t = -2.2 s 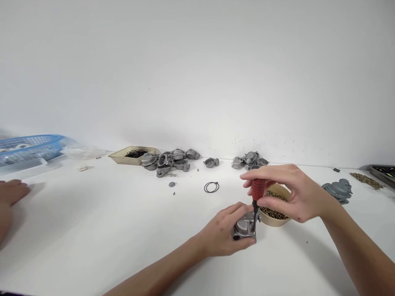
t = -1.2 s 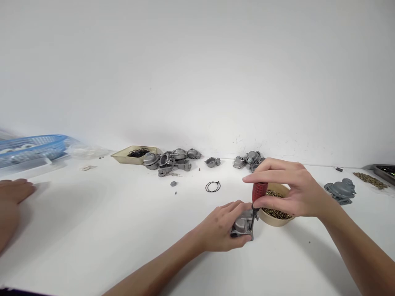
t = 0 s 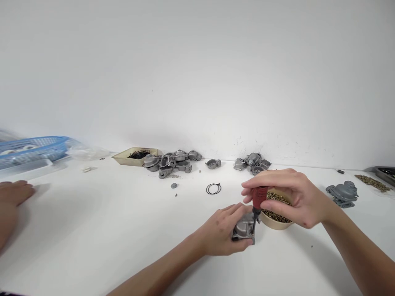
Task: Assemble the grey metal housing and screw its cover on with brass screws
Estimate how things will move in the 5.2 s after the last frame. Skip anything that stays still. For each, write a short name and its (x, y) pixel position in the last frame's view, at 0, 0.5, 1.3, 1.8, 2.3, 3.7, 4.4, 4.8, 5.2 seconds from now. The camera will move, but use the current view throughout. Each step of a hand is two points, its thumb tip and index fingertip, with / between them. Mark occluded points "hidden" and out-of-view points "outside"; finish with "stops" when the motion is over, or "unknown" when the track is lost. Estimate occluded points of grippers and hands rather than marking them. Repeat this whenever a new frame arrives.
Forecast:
red-handled screwdriver: (257, 210) (262, 206) (259, 207) (258, 205) (257, 215) (260, 201) (266, 196) (252, 203) (250, 203)
left hand: (252, 240)/(254, 214) (251, 239)/(255, 215) (251, 240)/(254, 213) (250, 241)/(254, 213) (252, 246)/(255, 213) (256, 240)/(253, 206) (245, 252)/(248, 205) (251, 249)/(253, 215) (251, 245)/(253, 215)
right hand: (260, 201)/(240, 189) (252, 213)/(242, 187) (255, 208)/(246, 192) (254, 208)/(246, 185) (259, 206)/(245, 205) (260, 196)/(251, 185) (266, 188)/(265, 170) (252, 195)/(247, 181) (251, 191)/(239, 175)

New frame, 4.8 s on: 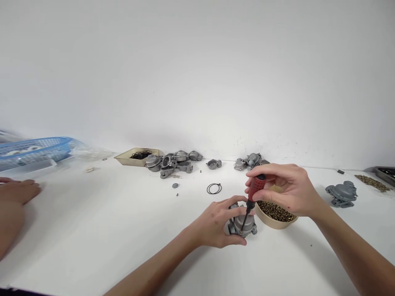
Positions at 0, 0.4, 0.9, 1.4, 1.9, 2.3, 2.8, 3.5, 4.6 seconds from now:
red-handled screwdriver: (251, 201) (249, 201) (249, 201) (250, 201) (252, 204) (253, 204) (253, 205) (258, 198) (260, 198)
left hand: (251, 247)/(253, 214) (251, 244)/(253, 214) (254, 237)/(248, 211) (251, 234)/(252, 206) (249, 231)/(250, 209) (249, 229)/(251, 217) (252, 229)/(254, 215) (248, 225)/(251, 206) (240, 229)/(242, 198)
right hand: (252, 194)/(247, 181) (251, 190)/(239, 175) (246, 198)/(234, 180) (246, 201)/(236, 184) (255, 199)/(235, 185) (259, 197)/(239, 183) (258, 198)/(238, 185) (257, 192)/(249, 183) (265, 192)/(265, 185)

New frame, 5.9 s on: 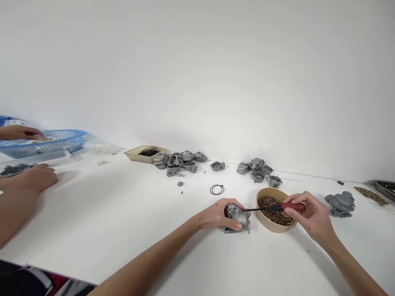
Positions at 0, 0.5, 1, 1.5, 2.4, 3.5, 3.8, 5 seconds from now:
grey metal housing with cover: (237, 219) (237, 214) (237, 211) (238, 212) (240, 210) stops
left hand: (242, 229)/(242, 212) (242, 215)/(237, 206) (240, 222)/(236, 204) (242, 222)/(238, 204) (243, 216)/(242, 201) stops
right hand: (287, 208)/(293, 207) (282, 205)/(288, 207) (281, 204)/(279, 201) (281, 206)/(278, 202) (291, 198)/(286, 202) (292, 197)/(285, 201) (291, 198)/(285, 203) (288, 207)/(282, 204)

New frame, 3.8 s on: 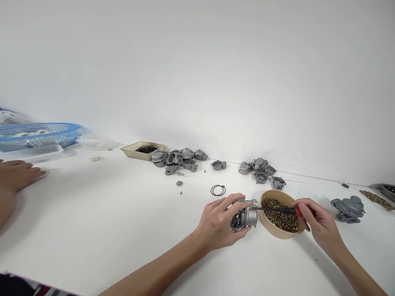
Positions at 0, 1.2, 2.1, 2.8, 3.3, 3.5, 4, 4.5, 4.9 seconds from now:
grey metal housing with cover: (244, 215) (243, 213) (243, 216) (244, 216) (244, 207) (245, 208) (256, 221) (267, 225) (322, 196)
left hand: (250, 222)/(247, 205) (248, 219)/(245, 204) (246, 223)/(246, 207) (245, 222)/(247, 207) (246, 203)/(243, 200) (248, 206)/(243, 200) (261, 232)/(256, 212) (269, 237)/(266, 223) (257, 226)/(257, 223)
right hand: (300, 203)/(292, 208) (298, 214)/(289, 210) (295, 214)/(289, 211) (298, 207)/(291, 210) (290, 210)/(285, 209) (295, 214)/(284, 208) (297, 211)/(289, 192) (267, 242)/(276, 204) (319, 210)/(342, 188)

